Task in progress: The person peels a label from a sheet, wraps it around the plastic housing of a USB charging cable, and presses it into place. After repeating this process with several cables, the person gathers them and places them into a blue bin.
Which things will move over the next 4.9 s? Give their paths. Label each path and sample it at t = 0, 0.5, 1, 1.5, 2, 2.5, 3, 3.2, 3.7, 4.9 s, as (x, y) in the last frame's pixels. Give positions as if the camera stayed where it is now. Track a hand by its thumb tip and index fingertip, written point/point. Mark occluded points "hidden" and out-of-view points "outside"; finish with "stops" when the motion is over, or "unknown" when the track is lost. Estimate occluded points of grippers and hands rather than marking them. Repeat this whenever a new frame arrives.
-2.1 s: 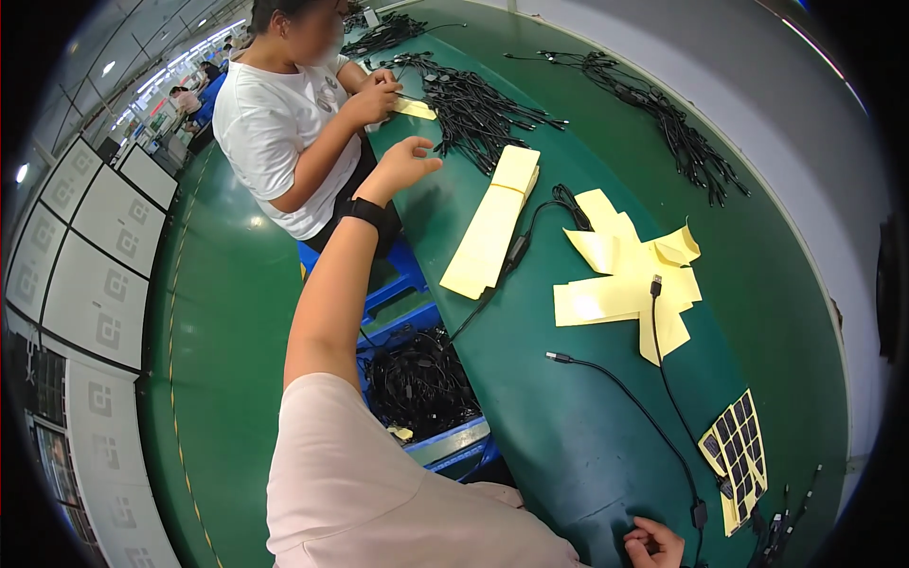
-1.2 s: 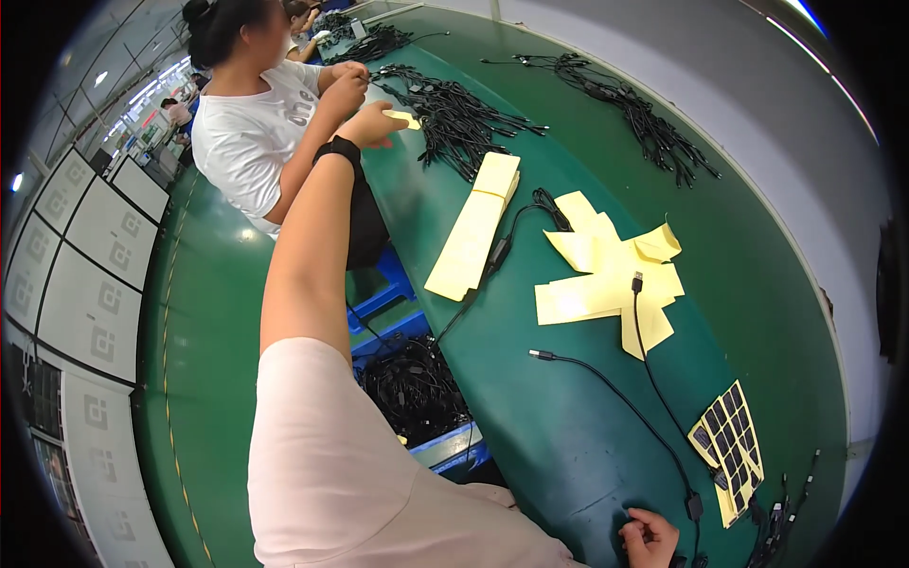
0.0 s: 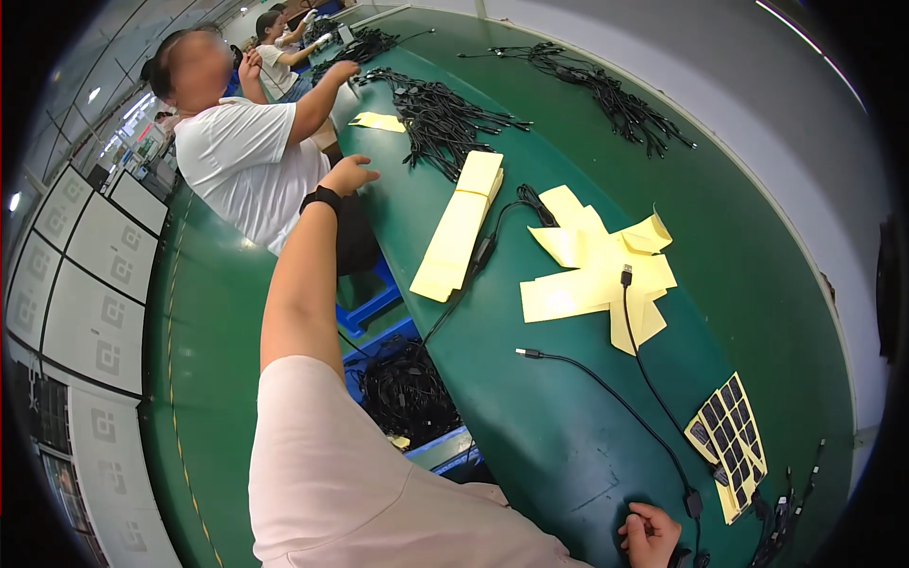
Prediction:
black USB charging cable with plastic housing: hidden hidden (501, 40) (804, 343) outside outside outside outside (730, 551) (732, 552)
black printed label: hidden hidden hidden (804, 344) outside outside outside outside hidden (732, 553)
left hand: (378, 174)/(368, 160) (400, 120)/(375, 112) (539, 47)/(539, 43) (774, 245)/(869, 275) outside outside outside/(755, 553) outside/(762, 540) (739, 544)/(721, 535) (708, 557)/(751, 531)
right hand: (634, 517)/(634, 504) (636, 514)/(636, 500) (634, 511)/(634, 498) (631, 517)/(630, 508) outside outside outside outside/(753, 565) (743, 562)/(728, 557) outside/(751, 549)

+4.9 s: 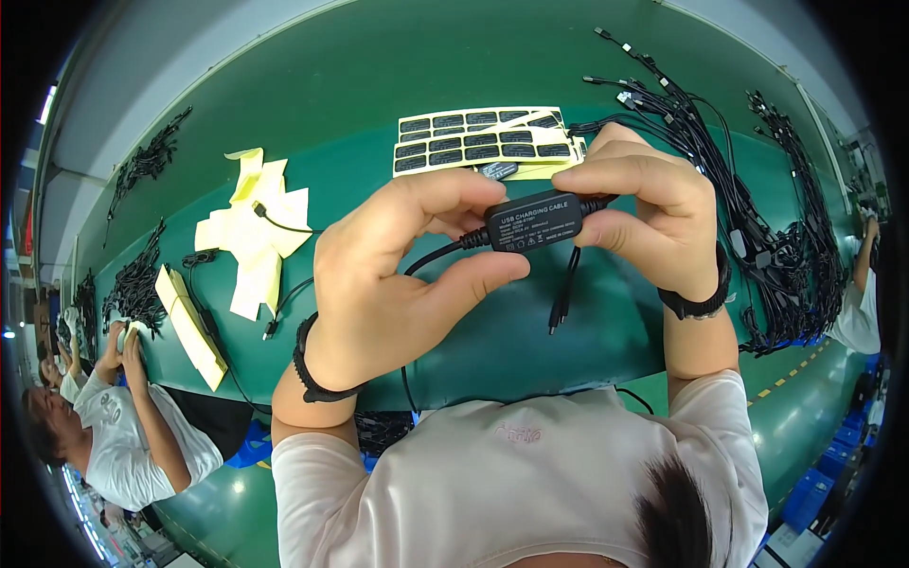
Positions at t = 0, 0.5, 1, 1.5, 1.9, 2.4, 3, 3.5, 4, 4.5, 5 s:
black USB charging cable with plastic housing: (534, 222) (538, 219) (547, 218) (542, 219) (525, 245) (523, 225) (536, 223) (543, 240) (525, 236) (539, 185) (557, 218)
black printed label: (535, 223) (539, 219) (549, 219) (543, 219) (527, 246) (524, 225) (537, 224) (549, 242) (529, 239) (542, 184) (562, 219)
left hand: (513, 265)/(489, 186) (520, 277)/(484, 168) (511, 211)/(511, 224) (483, 173)/(510, 226) (495, 176)/(528, 222) (498, 168)/(544, 177) (523, 177)/(560, 181) (535, 199)/(551, 196) (523, 189)/(542, 203) (540, 221)/(532, 146) (561, 258)/(560, 192)
right hand: (575, 241)/(564, 182) (578, 245)/(565, 173) (583, 204)/(578, 206) (599, 191)/(581, 217) (572, 209)/(569, 223) (597, 184)/(609, 135) (583, 211)/(616, 173) (573, 223)/(594, 203) (559, 219)/(582, 193) (570, 208)/(594, 132) (588, 216)/(629, 161)

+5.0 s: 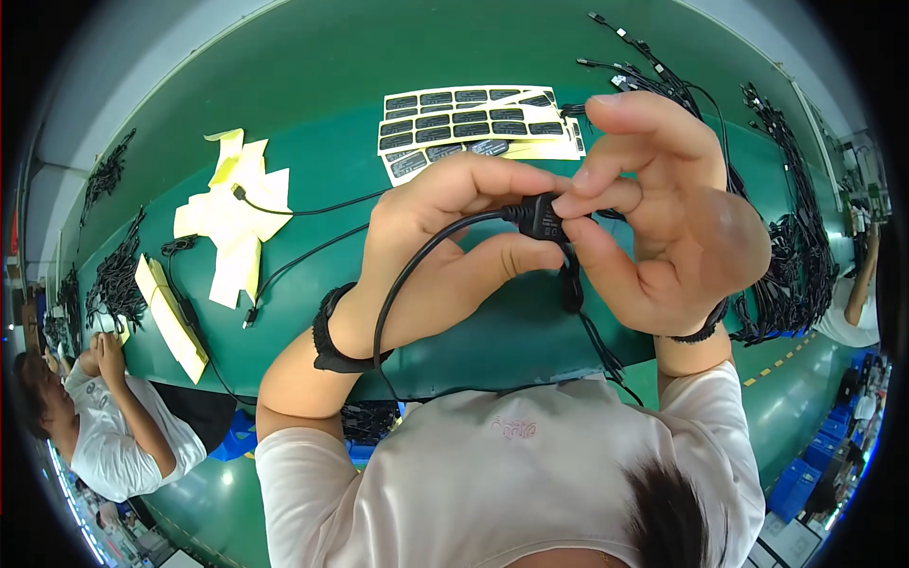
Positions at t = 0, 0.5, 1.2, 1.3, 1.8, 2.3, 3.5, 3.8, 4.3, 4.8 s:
black USB charging cable with plastic housing: (543, 217) (552, 229) (554, 222) (553, 221) (551, 224) (562, 237) (559, 226) (547, 218) (552, 226) (557, 232)
black printed label: (548, 219) (558, 231) (562, 222) (562, 221) (559, 223) (570, 237) (568, 226) (556, 218) (561, 226) (569, 245)
left hand: (547, 257)/(547, 184) (553, 261)/(561, 194) (563, 255)/(554, 186) (563, 255)/(554, 187) (560, 255)/(553, 197) (561, 264)/(553, 211) (563, 257)/(535, 190) (552, 255)/(522, 185) (552, 266)/(519, 196) (552, 267)/(539, 205)
right hand: (579, 213)/(639, 172) (577, 230)/(599, 126) (574, 231)/(606, 117) (573, 231)/(598, 120) (564, 218)/(558, 131) (559, 271)/(532, 175) (587, 225)/(585, 138) (564, 236)/(561, 186) (557, 228)/(575, 207) (564, 232)/(593, 231)

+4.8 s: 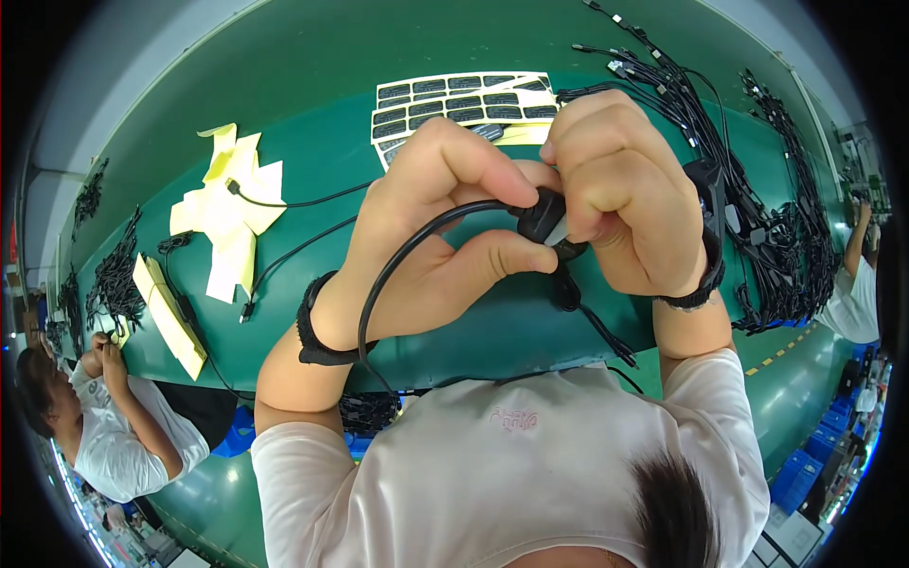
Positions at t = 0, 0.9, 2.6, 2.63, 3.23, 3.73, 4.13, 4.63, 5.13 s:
black USB charging cable with plastic housing: (544, 217) (509, 195) (553, 186) (546, 183) (512, 186) (511, 200) stops
black printed label: (557, 231) (672, 275) (852, 269) (844, 266) (864, 158) (849, 160) (831, 138) (769, 164) (845, 205)
black printed label: hidden hidden (554, 186) (547, 183) (515, 185) (517, 201) stops
left hand: (540, 255)/(523, 189) (508, 233)/(449, 149) (517, 244)/(521, 179) (520, 251)/(525, 183) (488, 218)/(499, 155) (506, 229)/(519, 164) (506, 227)/(522, 170) (497, 233)/(521, 180) (508, 228)/(522, 170)
right hand: (551, 218)/(583, 216) (659, 257)/(689, 257) (589, 175)/(591, 140) (579, 175)/(584, 134) (549, 203)/(565, 70) (537, 186)/(546, 63) (539, 185)/(534, 75) (549, 191)/(485, 112) (558, 187)/(545, 74)

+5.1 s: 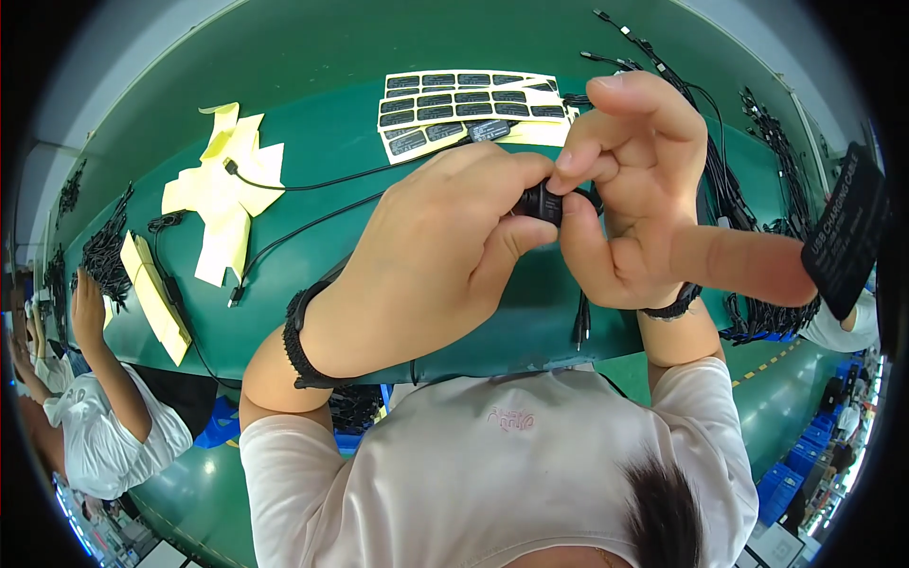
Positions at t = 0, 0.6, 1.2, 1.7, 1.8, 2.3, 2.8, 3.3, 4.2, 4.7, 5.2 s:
black USB charging cable with plastic housing: (540, 204) (537, 202) (533, 190) (569, 190) (571, 192) (575, 192) (570, 170) (567, 162) (587, 175) (577, 192) (581, 201)
black printed label: (845, 231) (838, 213) (812, 163) (777, 143) (773, 149) (768, 138) (801, 157) (786, 151) (801, 130) (806, 144) (811, 158)
left hand: (532, 228)/(552, 172) (529, 228)/(554, 170) (524, 214)/(541, 154) (557, 230)/(548, 199) (557, 233)/(547, 203) (556, 235)/(540, 223) (550, 212)/(526, 207) (555, 210)/(534, 196) (551, 223)/(530, 215) (551, 229)/(525, 223) (555, 240)/(544, 226)
right hand: (584, 192)/(597, 85) (580, 191)/(579, 89) (579, 171)/(562, 113) (587, 169)/(594, 89) (587, 167)/(589, 89) (593, 166)/(586, 98) (611, 154)/(629, 85) (618, 160)/(645, 91) (621, 164)/(648, 87) (619, 169)/(675, 114) (608, 182)/(616, 105)

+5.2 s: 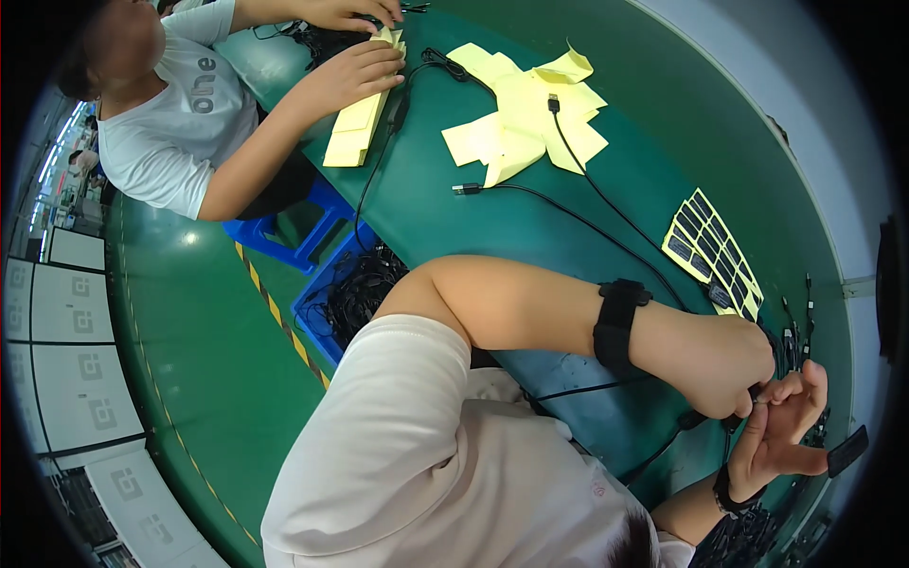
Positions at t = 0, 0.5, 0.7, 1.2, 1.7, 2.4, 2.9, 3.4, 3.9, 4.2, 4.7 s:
black USB charging cable with plastic housing: (756, 393) (739, 392) (755, 397) (743, 370) (750, 387) (753, 401) (747, 396) (755, 367) (761, 360) (746, 357) (743, 369)
black printed label: (848, 450) hidden hidden hidden hidden (829, 470) (847, 441) hidden hidden hidden hidden
black printed label: hidden (742, 404) (759, 409) (744, 375) (752, 389) (753, 403) (750, 395) (794, 465) (790, 419) (797, 395) (788, 392)
left hand: (729, 402)/(727, 389) (715, 400)/(731, 389) (722, 397)/(738, 389) (726, 362)/(753, 351) (727, 377)/(755, 363) (733, 395)/(752, 376) (724, 386)/(746, 366) (734, 360)/(767, 348) (757, 361)/(760, 333) (755, 344)/(719, 333) (757, 348)/(714, 363)
right hand: (767, 395)/(810, 367) (759, 404)/(844, 434) unknown

